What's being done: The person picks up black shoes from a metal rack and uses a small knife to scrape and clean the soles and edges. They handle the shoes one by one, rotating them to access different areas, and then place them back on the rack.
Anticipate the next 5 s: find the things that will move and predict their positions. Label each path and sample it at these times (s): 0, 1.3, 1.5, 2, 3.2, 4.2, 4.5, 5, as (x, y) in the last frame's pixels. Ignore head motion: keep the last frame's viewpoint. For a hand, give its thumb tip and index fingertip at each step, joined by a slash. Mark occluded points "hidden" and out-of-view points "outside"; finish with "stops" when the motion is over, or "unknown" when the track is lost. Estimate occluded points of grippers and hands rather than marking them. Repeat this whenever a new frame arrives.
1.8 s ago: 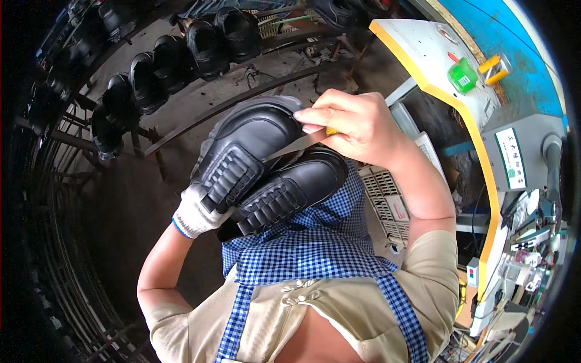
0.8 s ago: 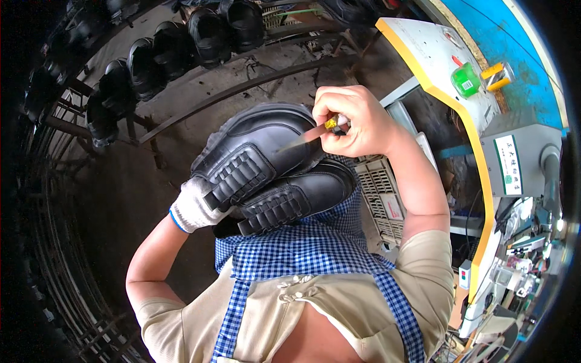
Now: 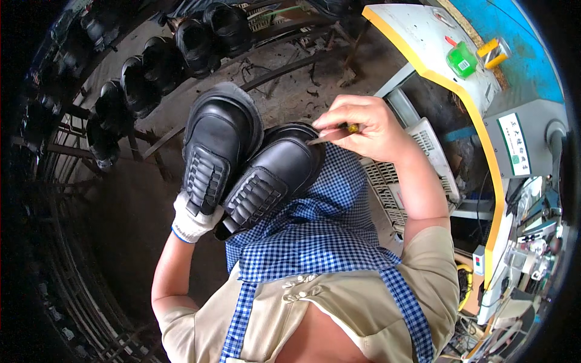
small yellow-handled knife: (336, 135) (320, 144) (333, 140) (389, 119) (327, 141) (334, 140) (354, 138) (390, 135)
pair of black shoes: (247, 163) (248, 170) (251, 169) (280, 125) (277, 14) stops
pair of black shoes: outside outside outside outside outside (334, 2) (343, 22) (362, 87)
left hand: (216, 203)/(220, 175) (219, 207)/(224, 182) (221, 208)/(225, 182) (258, 164)/(253, 135) outside outside/(331, 0) (354, 23)/(346, 25) (360, 79)/(353, 81)
right hand: (331, 138)/(322, 128) (329, 145)/(330, 134) (333, 148)/(337, 138) (369, 136)/(374, 132) (317, 139)/(319, 133) (325, 140)/(326, 132) (340, 135)/(340, 131) (379, 125)/(388, 116)

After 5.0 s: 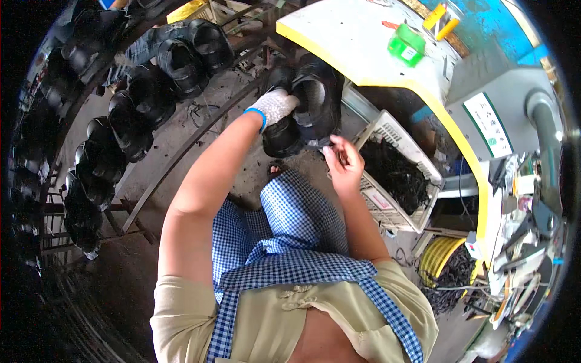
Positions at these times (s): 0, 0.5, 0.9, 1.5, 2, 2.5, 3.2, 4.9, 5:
small yellow-handled knife: (340, 156) (305, 165) (294, 200) (289, 191) (297, 208) (292, 202) (357, 194) (280, 197) (281, 196)
pair of black shoes: (301, 107) (280, 132) (258, 143) (250, 145) (254, 154) (249, 157) (244, 165) (253, 218) (253, 218)
left hand: (295, 102)/(291, 104) (264, 137)/(273, 138) (247, 146)/(259, 141) (246, 152)/(254, 148) (244, 157)/(255, 149) (245, 160)/(256, 153) (239, 179)/(238, 177) (219, 252)/(235, 225) (219, 251)/(234, 225)
right hand: (326, 149)/(333, 137) (317, 162)/(312, 152) (296, 192)/(298, 185) (297, 184)/(297, 178) (295, 190)/(301, 186) (296, 192)/(293, 189) (344, 199)/(345, 198) (298, 185)/(297, 175) (297, 185)/(298, 174)

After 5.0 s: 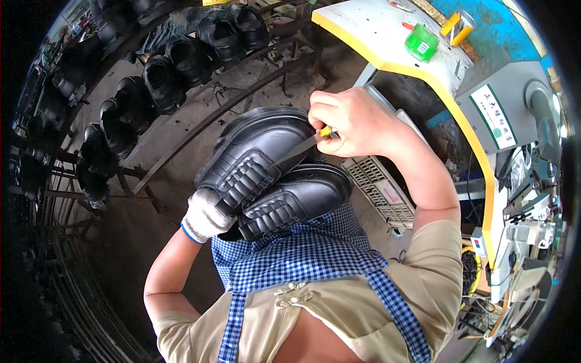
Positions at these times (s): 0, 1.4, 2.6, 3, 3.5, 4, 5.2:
small yellow-handled knife: (308, 143) (313, 152) (351, 117) (320, 166) (313, 170) hidden hidden
pair of black shoes: (274, 174) (267, 175) (263, 157) (298, 94) (297, 17) (283, 12) (277, 10)
left hand: (235, 203)/(256, 177) (226, 204)/(244, 180) (234, 188)/(238, 170) (286, 107)/(274, 109) (305, 25)/(300, 30) (295, 3)/(288, 7) unknown
right hand: (323, 137)/(325, 124) (315, 140)/(312, 128) (339, 127)/(345, 125) (308, 163)/(313, 159) (301, 166)/(306, 161) (300, 164)/(302, 160) (288, 152)/(292, 153)

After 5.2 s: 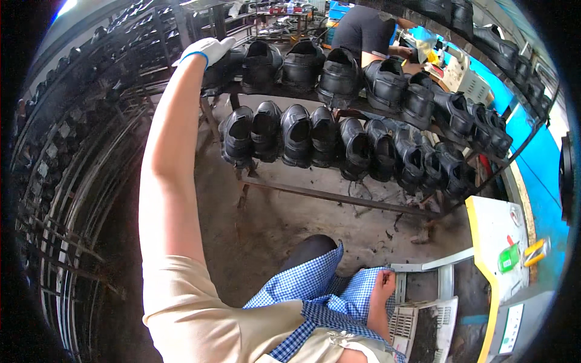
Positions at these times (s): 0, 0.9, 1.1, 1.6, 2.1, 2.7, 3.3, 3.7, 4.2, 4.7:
small yellow-handled knife: hidden hidden (387, 256) (351, 255) (346, 279) (376, 260) (394, 246) (374, 254) (379, 251) (380, 251)
pair of black shoes: (218, 73) (241, 95) (259, 159) (292, 227) (301, 236) (307, 241) (239, 178) (223, 73) (250, 62) (257, 67)
left hand: (237, 40)/(217, 47) (220, 116)/(211, 117) (218, 177)/(223, 170) (264, 234)/(266, 218) (273, 247)/(283, 232) (282, 256)/(292, 240) (208, 200)/(217, 184) (203, 79)/(205, 76) (240, 51)/(234, 49) (274, 36)/(266, 29)
right hand: (380, 271)/(381, 274) (377, 266)/(379, 267) (376, 253)/(378, 249) (358, 256)/(352, 245) (363, 270)/(367, 269) (366, 269)/(371, 265) (378, 257)/(382, 255) (363, 258)/(365, 257) (367, 259)/(370, 257) (369, 259)/(370, 256)

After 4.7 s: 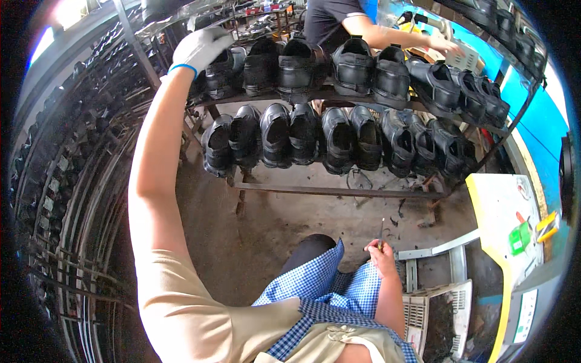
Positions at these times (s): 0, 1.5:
small yellow-handled knife: (380, 239) (413, 234)
pair of black shoes: (281, 67) (327, 204)
left hand: (231, 39)/(225, 34) (289, 207)/(291, 193)
right hand: (370, 248)/(371, 246) (405, 243)/(411, 229)

